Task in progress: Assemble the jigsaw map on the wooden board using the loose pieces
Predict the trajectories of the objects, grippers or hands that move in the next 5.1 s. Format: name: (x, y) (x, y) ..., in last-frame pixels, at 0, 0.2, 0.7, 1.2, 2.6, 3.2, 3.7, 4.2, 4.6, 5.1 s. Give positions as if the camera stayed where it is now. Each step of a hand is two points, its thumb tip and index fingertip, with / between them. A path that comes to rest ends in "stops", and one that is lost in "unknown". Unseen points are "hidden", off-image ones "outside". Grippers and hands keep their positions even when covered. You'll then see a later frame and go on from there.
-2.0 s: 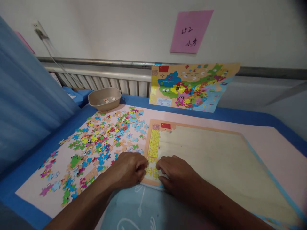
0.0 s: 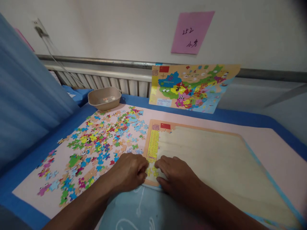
left hand: (140, 172)/(139, 174) (139, 173)/(139, 174) (138, 169)/(137, 171) (135, 169)/(135, 170) (135, 166)/(136, 168) (136, 168)/(136, 170) (136, 168)/(137, 170) (136, 169)/(137, 170) (138, 172)/(137, 172) (140, 173)/(139, 174)

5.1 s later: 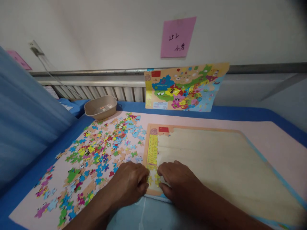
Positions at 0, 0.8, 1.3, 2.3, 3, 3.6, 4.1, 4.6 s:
yellow jigsaw piece: (150, 180) (149, 174) (149, 174) (149, 173) stops
left hand: (141, 182)/(140, 184) (141, 175)/(140, 179) (141, 175)/(139, 179) (141, 175)/(140, 179) (141, 174)/(141, 181) (138, 172)/(141, 175) stops
right hand: (165, 183)/(161, 179) (164, 183)/(161, 179) (165, 184)/(161, 179) (161, 183)/(152, 178) (161, 182)/(153, 177) (165, 183)/(161, 178) stops

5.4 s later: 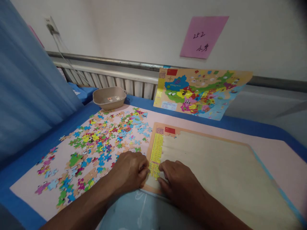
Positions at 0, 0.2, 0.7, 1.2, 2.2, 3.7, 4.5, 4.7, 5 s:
right hand: (163, 178)/(161, 175) (162, 178)/(160, 175) (163, 180)/(157, 173) (169, 182)/(157, 176) (167, 182)/(158, 177) (162, 178)/(160, 171) (161, 177)/(159, 169) stops

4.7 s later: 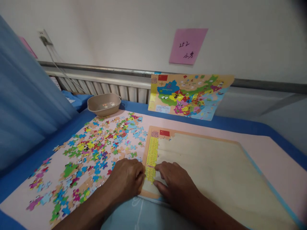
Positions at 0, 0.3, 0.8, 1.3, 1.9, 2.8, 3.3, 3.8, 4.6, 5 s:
left hand: (140, 173)/(138, 179) (141, 179)/(139, 181) (142, 176)/(141, 179) (142, 175)/(141, 179) (142, 175)/(141, 179) (146, 177)/(142, 178) unknown
right hand: (158, 180)/(155, 172) (158, 180)/(155, 171) (157, 180)/(155, 171) (158, 180)/(155, 170) (158, 180)/(154, 170) (158, 177)/(151, 171) (158, 176)/(153, 170) (158, 175)/(154, 171) (160, 168)/(158, 168) (160, 168)/(158, 168)

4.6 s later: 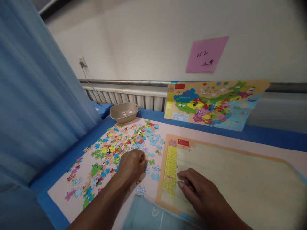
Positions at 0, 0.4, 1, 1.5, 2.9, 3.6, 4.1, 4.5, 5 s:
yellow and peach jigsaw piece: (144, 158) (144, 157) (158, 180) (164, 195) (164, 194) (162, 194) (161, 192) (161, 191) (162, 194)
left hand: (142, 160)/(143, 161) (142, 160)/(142, 159) (150, 179)/(154, 179) (158, 199)/(156, 197) (155, 199)/(154, 195) (153, 197)/(154, 196) stops
right hand: (180, 181)/(178, 180) (181, 181)/(178, 180) (181, 183)/(178, 183) (179, 190)/(175, 187) stops

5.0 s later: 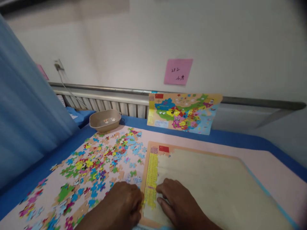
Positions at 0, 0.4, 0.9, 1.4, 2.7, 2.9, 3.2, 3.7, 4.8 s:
left hand: (133, 211)/(134, 210) (135, 208)/(136, 208) (133, 207)/(133, 209) (140, 208)/(138, 212) (143, 207)/(139, 217) (143, 207)/(138, 216) (139, 209)/(139, 217) (140, 208)/(137, 218) (138, 214)/(133, 219)

